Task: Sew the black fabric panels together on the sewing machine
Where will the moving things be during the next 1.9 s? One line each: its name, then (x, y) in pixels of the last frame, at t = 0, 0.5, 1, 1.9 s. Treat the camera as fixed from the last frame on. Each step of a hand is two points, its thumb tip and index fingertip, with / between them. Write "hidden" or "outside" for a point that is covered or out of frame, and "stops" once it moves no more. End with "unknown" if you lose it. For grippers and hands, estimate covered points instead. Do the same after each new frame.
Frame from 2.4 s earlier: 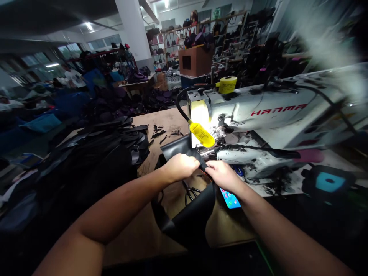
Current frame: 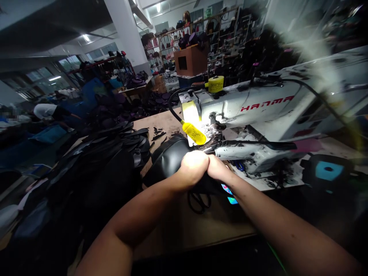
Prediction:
black fabric loop panel: (175, 165) (175, 162) (172, 161) (171, 157)
right hand: (201, 161)/(197, 164) (200, 168)/(204, 171) unknown

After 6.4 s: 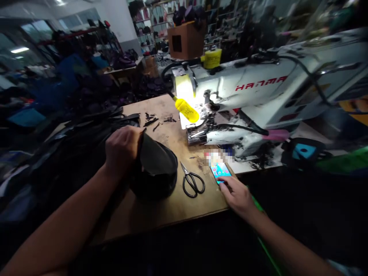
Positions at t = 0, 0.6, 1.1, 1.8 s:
left hand: (140, 136)/(142, 133) (133, 142)/(126, 129) (155, 214)/(158, 217) (159, 208)/(159, 213)
right hand: (222, 182)/(217, 179) (193, 194)/(189, 189) unknown

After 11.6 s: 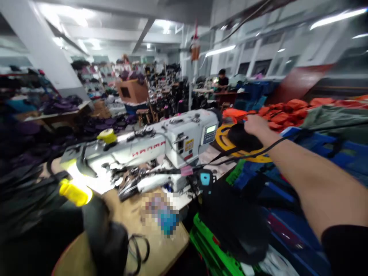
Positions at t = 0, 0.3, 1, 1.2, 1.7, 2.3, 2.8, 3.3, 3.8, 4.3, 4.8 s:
smartphone: (164, 217) (164, 217) (158, 214) (160, 213) (158, 212) (154, 204) (149, 210) (149, 210) (149, 210) (149, 210) hidden
right hand: (249, 121)/(251, 123) (205, 173)/(208, 175) (162, 229)/(168, 207) (159, 229)/(168, 206) (159, 225)/(169, 212) (151, 215)/(162, 196) (146, 237)/(148, 226) outside outside outside/(111, 274) unknown

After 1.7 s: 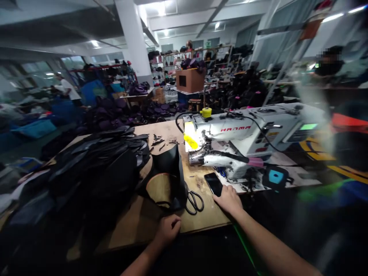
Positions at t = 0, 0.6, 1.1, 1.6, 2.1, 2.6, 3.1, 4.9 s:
rounded black fabric panel: (124, 167) (124, 167) (124, 167) (110, 180) (112, 180) (96, 162) (142, 260) (167, 194)
smartphone: (214, 184) (210, 178) (207, 179) (207, 179) (207, 179) (207, 179) hidden hidden
left hand: (180, 222)/(182, 225) (170, 200)/(172, 201) (153, 205)/(158, 204) (118, 193)/(120, 186) (119, 196)/(116, 195) (59, 143)/(62, 140) (88, 208)/(95, 196) (152, 168)/(153, 170)
right hand: (215, 193)/(223, 189) (207, 183)/(216, 175) (205, 194)/(205, 189) (188, 211)/(188, 211) (188, 209)/(189, 210) (192, 197)/(191, 198) (158, 176)/(146, 155) (172, 173)/(177, 173)

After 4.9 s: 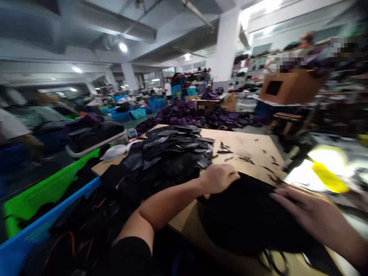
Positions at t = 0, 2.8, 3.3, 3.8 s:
black fabric loop panel: hidden (235, 196) (242, 194) (242, 192)
rounded black fabric panel: (253, 215) (250, 174) (250, 172) (250, 170)
left hand: (237, 175)/(235, 177) (267, 193)/(264, 193) (275, 191)/(267, 190) (272, 192)/(266, 193)
right hand: (271, 195)/(274, 199) (281, 199)/(279, 204) (277, 196)/(276, 203) (277, 197)/(277, 201)

